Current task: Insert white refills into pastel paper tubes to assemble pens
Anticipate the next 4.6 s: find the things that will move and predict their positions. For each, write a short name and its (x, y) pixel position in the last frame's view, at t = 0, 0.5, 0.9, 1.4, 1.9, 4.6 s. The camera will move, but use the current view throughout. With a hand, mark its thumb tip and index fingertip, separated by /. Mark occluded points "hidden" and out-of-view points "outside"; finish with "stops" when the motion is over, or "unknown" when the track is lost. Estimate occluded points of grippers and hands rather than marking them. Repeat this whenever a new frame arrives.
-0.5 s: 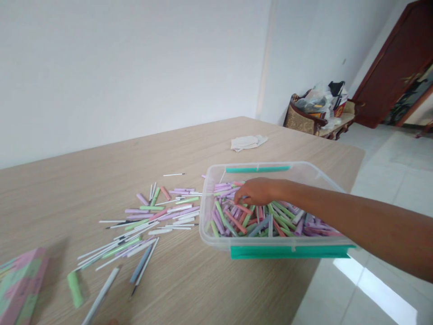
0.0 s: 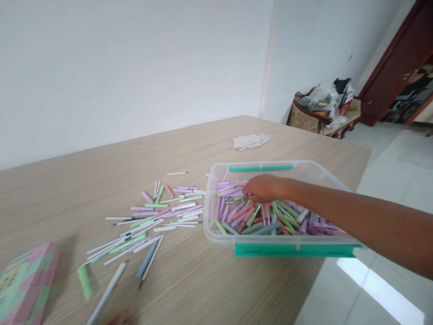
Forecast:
right hand: (249, 201)/(248, 203) (240, 195)/(243, 194) (235, 221)/(223, 210) (248, 194)/(247, 189) (240, 210)/(236, 209) (250, 190)/(249, 184)

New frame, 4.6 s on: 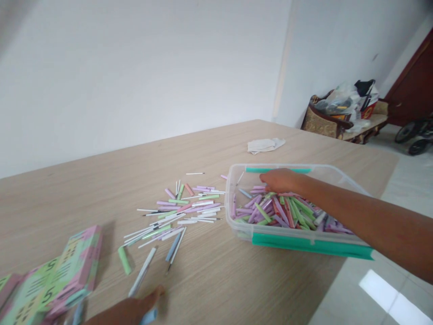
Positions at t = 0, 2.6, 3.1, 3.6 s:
right hand: (265, 190)/(264, 185) (256, 217)/(247, 218) unknown

